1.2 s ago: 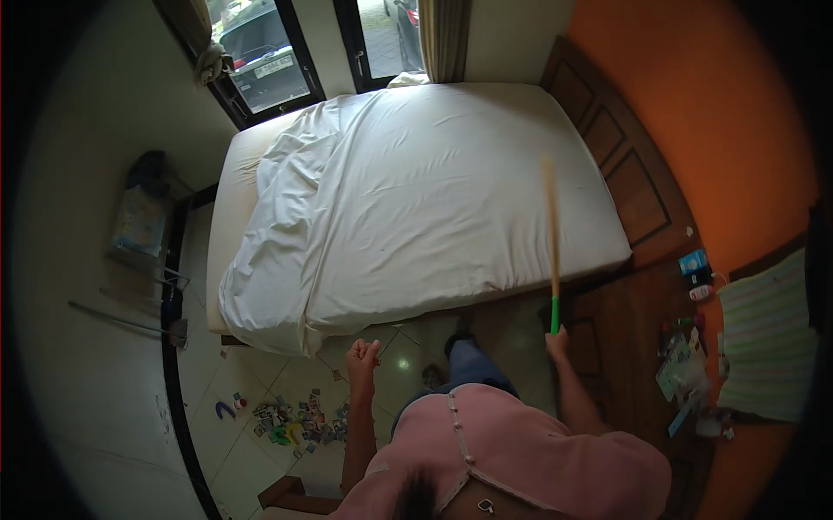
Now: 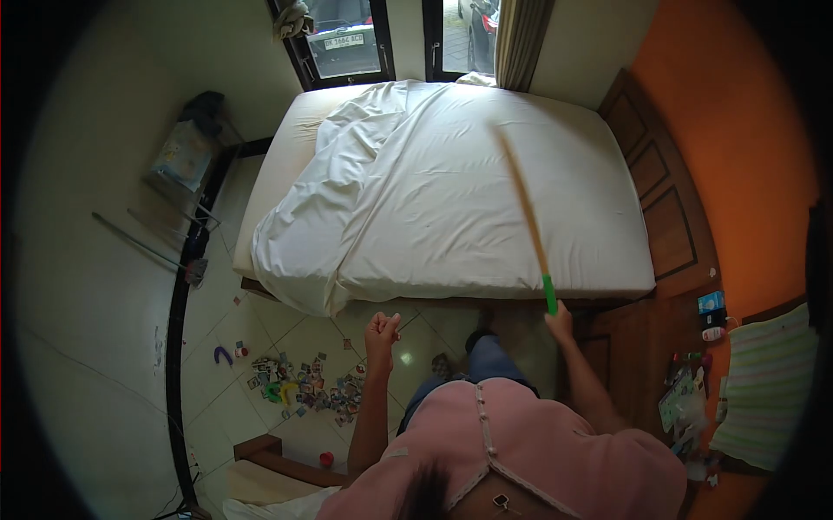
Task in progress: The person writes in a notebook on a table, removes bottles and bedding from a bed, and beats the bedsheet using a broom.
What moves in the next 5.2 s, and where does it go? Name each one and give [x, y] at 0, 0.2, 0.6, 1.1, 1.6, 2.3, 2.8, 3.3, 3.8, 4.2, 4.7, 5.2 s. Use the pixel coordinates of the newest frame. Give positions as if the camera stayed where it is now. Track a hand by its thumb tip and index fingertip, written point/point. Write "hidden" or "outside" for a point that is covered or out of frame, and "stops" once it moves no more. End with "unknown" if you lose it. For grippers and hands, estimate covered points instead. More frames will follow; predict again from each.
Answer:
stick broom with green handle: [532, 227] [506, 255] [482, 191] [413, 279] [450, 321] [473, 295] [477, 286] [619, 285] [663, 339] [664, 338] [659, 326] [659, 326]
left hand: [397, 315]/[382, 330] [389, 323]/[375, 339] [372, 338]/[360, 354] [383, 332]/[371, 349] [411, 308]/[396, 320] [409, 315]/[399, 312] [398, 328]/[392, 317] [482, 303]/[482, 297] [570, 316]/[570, 315] [606, 324]/[607, 324] [563, 312]/[558, 294] outside
right hand: [546, 314]/[552, 308] [514, 328]/[517, 321] [516, 277]/[522, 269] [498, 315]/[497, 303] [525, 368]/[525, 359] [536, 361]/[538, 355] [523, 351]/[522, 347] [623, 366]/[633, 371] [654, 399]/[659, 409] [658, 406]/[668, 407] [583, 323]/[583, 307] [546, 519]/outside

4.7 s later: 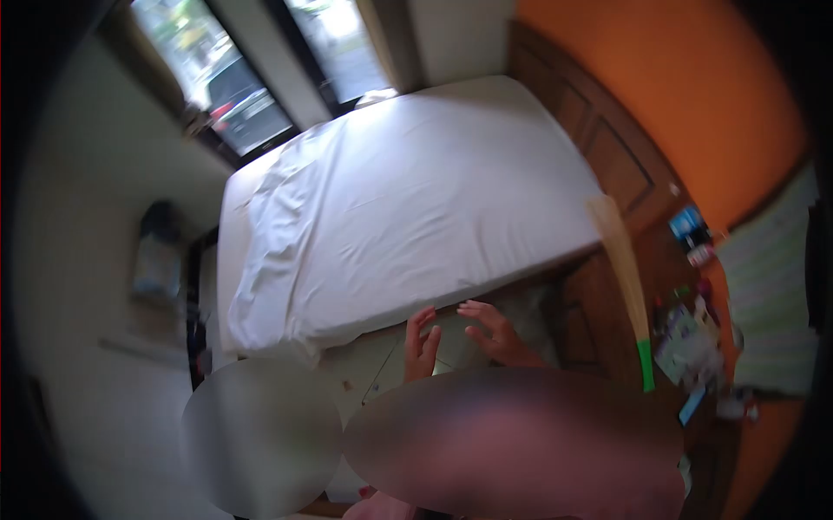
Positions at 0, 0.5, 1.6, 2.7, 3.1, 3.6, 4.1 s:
left hand: [437, 329]/[431, 310] outside/[175, 502] [168, 382]/[168, 376] [138, 346]/[138, 344] [135, 302]/[136, 301] [149, 260]/[150, 260] [168, 215]/[171, 216]
right hand: [469, 331]/[466, 314] [213, 506]/[160, 488] [161, 332]/[166, 339] [168, 343]/[173, 338] [167, 306]/[173, 303] [177, 286]/[184, 284] [173, 269]/[179, 274]

